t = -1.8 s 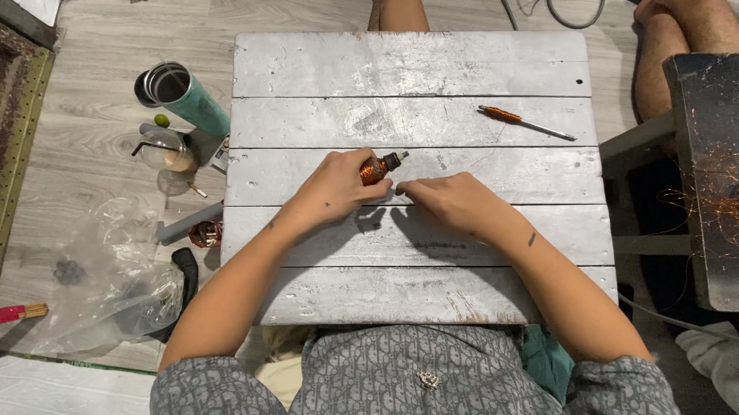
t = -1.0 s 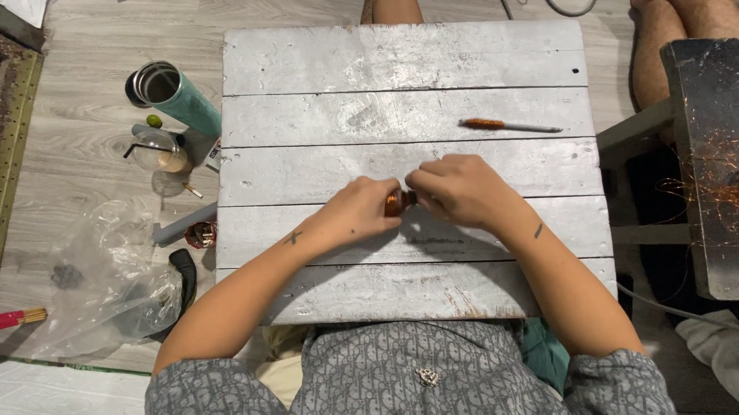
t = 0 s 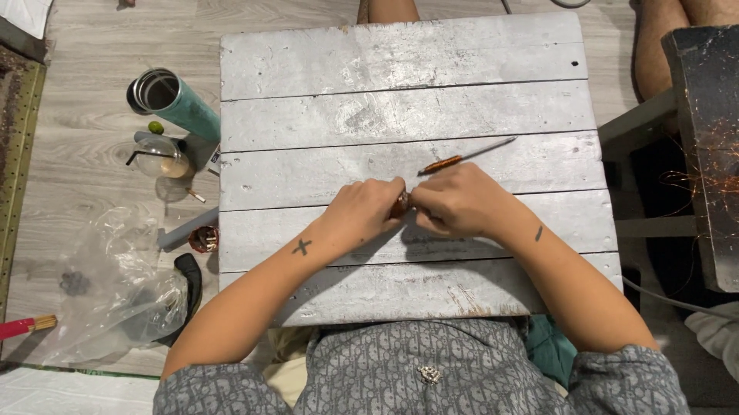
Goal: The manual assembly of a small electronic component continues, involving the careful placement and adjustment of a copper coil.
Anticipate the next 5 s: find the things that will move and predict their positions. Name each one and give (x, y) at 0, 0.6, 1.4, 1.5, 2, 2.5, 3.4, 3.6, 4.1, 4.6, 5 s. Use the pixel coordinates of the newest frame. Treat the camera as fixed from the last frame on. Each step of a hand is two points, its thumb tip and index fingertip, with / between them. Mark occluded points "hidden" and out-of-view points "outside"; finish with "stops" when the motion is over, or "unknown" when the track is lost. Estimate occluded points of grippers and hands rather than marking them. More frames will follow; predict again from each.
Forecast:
copper-wound motor armature: (400, 204) (385, 178) (393, 200) (389, 190) (380, 184) (389, 203) (378, 170) (377, 174) (392, 212) (374, 170) (386, 207)
left hand: (395, 224)/(395, 200) (400, 195)/(391, 188) (389, 219)/(384, 198) (393, 209)/(382, 192) (396, 204)/(385, 196) (390, 224)/(382, 206) (399, 186)/(387, 184) (402, 193)/(389, 192) (396, 231)/(389, 226) (391, 185)/(379, 179) (392, 228)/(394, 216)
right hand: (412, 209)/(425, 211) (414, 184)/(416, 194) (411, 193)/(410, 201) (411, 195)/(412, 204) (409, 192)/(415, 198) (412, 193)/(416, 199) (403, 178)/(391, 177) (408, 173)/(401, 174) (404, 181)/(406, 182) (406, 182)/(393, 179) (402, 177)/(397, 179)

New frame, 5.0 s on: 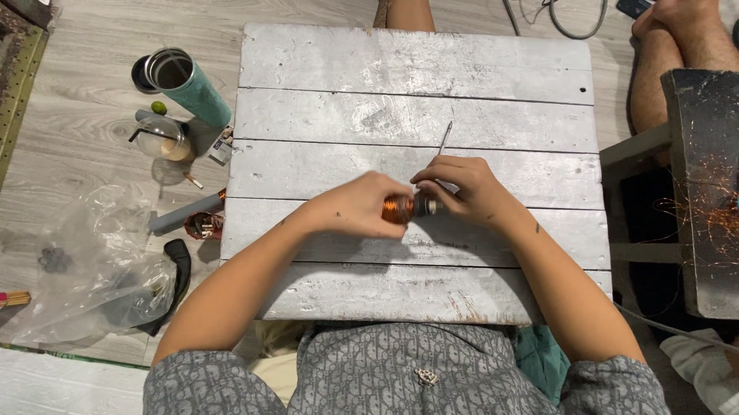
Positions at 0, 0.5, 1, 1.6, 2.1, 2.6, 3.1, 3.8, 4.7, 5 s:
copper-wound motor armature: (400, 209) (396, 206) (379, 165) (354, 125) (304, 101) (265, 84) (310, 95) (393, 167) (390, 167) (392, 177)
gray stick wrapped with copper wire: (440, 151) (440, 151) (440, 151) (444, 181) (466, 156) (537, 126) (545, 107) (561, 128) stops
left hand: (405, 229)/(406, 219) (393, 221)/(383, 208) (394, 179)/(378, 173) (381, 124)/(373, 147) (303, 74)/(317, 92) (256, 58)/(272, 77) (319, 74)/(320, 90) (418, 177)/(399, 180) (409, 184)/(387, 181) (402, 196)/(398, 187)
right hand: (420, 181)/(414, 182) (419, 182)/(414, 188) (410, 189)/(400, 169) (421, 177)/(414, 160) (454, 161)/(445, 127) (514, 124)/(515, 108) (537, 118)/(543, 102) (420, 178)/(415, 170) (421, 191)/(423, 189) (418, 183)/(417, 185)

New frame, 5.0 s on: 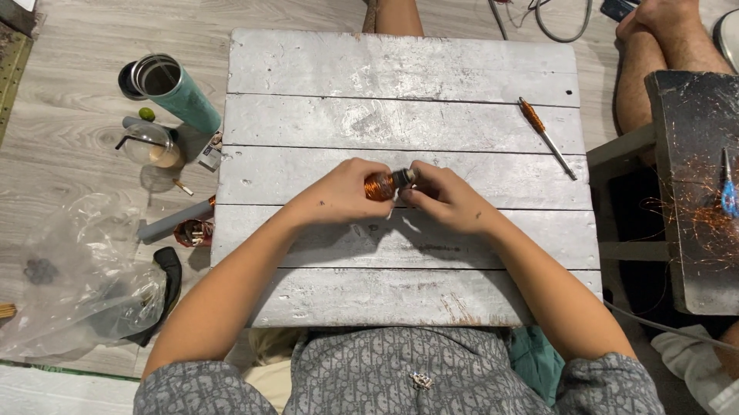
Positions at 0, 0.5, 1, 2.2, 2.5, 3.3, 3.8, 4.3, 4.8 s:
copper-wound motor armature: (381, 186) (387, 205) (384, 181) (388, 202) (380, 176) (392, 213) (388, 186) (391, 193) (404, 214)
left hand: (391, 204)/(387, 195) (391, 222)/(380, 219) (402, 198)/(382, 195) (398, 217)/(384, 215) (394, 192)/(380, 191) (401, 230)/(381, 228) (404, 202)/(384, 203) (403, 210)/(389, 202) (408, 232)/(394, 218)
right hand: (407, 191)/(405, 193) (404, 191)/(410, 191) (401, 189)/(403, 190) (407, 204)/(402, 206) (412, 197)/(415, 206) (406, 192)/(406, 192) (411, 187)/(405, 187) (408, 183)/(403, 182) (412, 175)/(409, 174)

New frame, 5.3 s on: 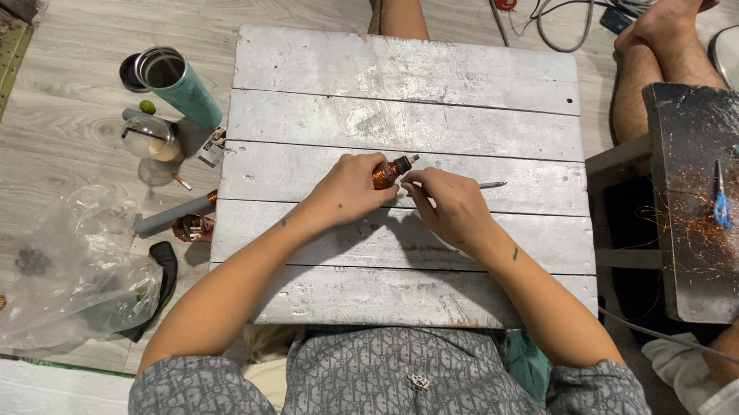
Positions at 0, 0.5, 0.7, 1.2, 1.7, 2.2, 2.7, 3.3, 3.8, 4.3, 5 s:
copper-wound motor armature: (386, 175) (387, 170) (385, 163) (379, 164) (389, 216) (381, 179) (360, 141) (298, 99) (263, 85) (295, 98) (395, 184)
gray stick wrapped with copper wire: (485, 184) (485, 184) (485, 184) (485, 184) (485, 184) (485, 184) (406, 180) (454, 136) (514, 98) (502, 121) (519, 127)
left hand: (401, 190)/(382, 186) (395, 186)/(383, 173) (386, 181)/(375, 163) (385, 181)/(376, 167) (390, 233)/(389, 222) (388, 195)/(375, 184) (383, 139)/(371, 160) (296, 73)/(311, 92) (251, 58)/(269, 73) (317, 85)/(316, 101) (419, 197)/(407, 185)
right hand: (409, 182)/(405, 181) (405, 190)/(399, 184) (405, 183)/(401, 177) (404, 183)/(398, 176) (406, 196)/(404, 196) (393, 201)/(393, 197) (400, 185)/(396, 149) (445, 157)/(457, 130) (519, 105)/(509, 119) (509, 126)/(515, 126) (422, 180)/(426, 188)

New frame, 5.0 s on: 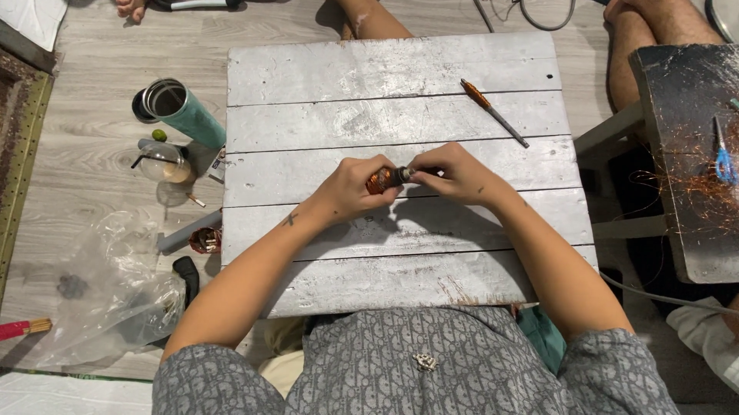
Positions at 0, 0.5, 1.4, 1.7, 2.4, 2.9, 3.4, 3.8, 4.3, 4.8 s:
copper-wound motor armature: (381, 180) (392, 190) (382, 181) (389, 203) (366, 170) (382, 212) (362, 166) (386, 215) (372, 179) (353, 156)
gray stick wrapped with copper wire: (493, 112) (493, 112) (493, 112) (493, 112) (493, 112) (493, 112) (493, 112) (493, 112) (493, 112) (414, 183)
left hand: (405, 190)/(393, 179) (402, 202)/(386, 189) (392, 198)/(384, 192) (399, 219)/(393, 207) (378, 182)/(360, 178) (387, 228)/(381, 221) (374, 183)/(365, 184) (395, 234)/(382, 232) (384, 192)/(370, 193) (380, 162)/(369, 174)
right hand: (407, 172)/(411, 180) (407, 178)/(411, 181) (403, 189)/(403, 195) (410, 179)/(405, 180) (388, 188)/(388, 189) (400, 174)/(400, 173) (394, 187)/(392, 188) (394, 180)/(395, 181) (392, 195)/(389, 197) (390, 190)/(385, 178)

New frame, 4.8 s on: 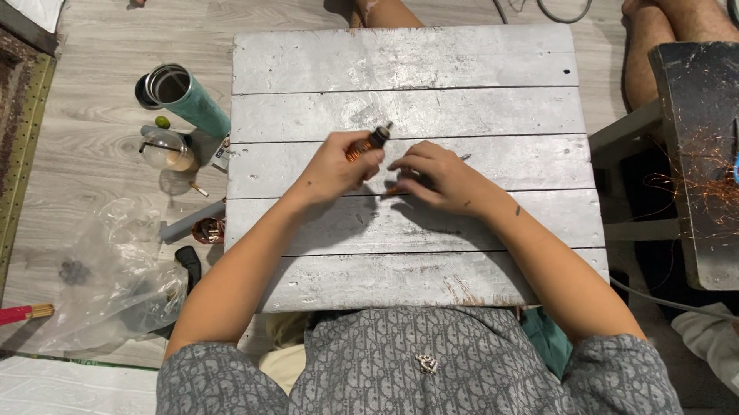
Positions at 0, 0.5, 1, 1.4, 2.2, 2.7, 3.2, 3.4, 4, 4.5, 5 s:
copper-wound motor armature: (361, 146) (306, 114) (282, 104) (279, 99) (293, 100) (280, 99) (258, 95) (246, 93) (237, 89) (267, 95) (370, 143)
gray stick wrapped with copper wire: (423, 176) (419, 137) (443, 132) (441, 127) (470, 86) (487, 79) (498, 79) (483, 95) (521, 140) (549, 109) (544, 119)
left hand: (389, 154)/(377, 166) (306, 89)/(320, 108) (272, 77)/(290, 90) (271, 75)/(287, 87) (293, 80)/(303, 95) (274, 73)/(289, 88) (246, 73)/(264, 85) (233, 73)/(249, 82) (226, 71)/(242, 81) (266, 70)/(277, 87) (397, 145)/(386, 155)
right hand: (397, 183)/(392, 170) (432, 148)/(421, 137) (448, 136)/(450, 131) (452, 135)/(456, 124) (479, 93)/(480, 89) (478, 90)/(485, 100) (502, 80)/(494, 97) (491, 96)/(481, 118) (521, 144)/(522, 157) (553, 110)/(557, 113) (405, 173)/(408, 111)

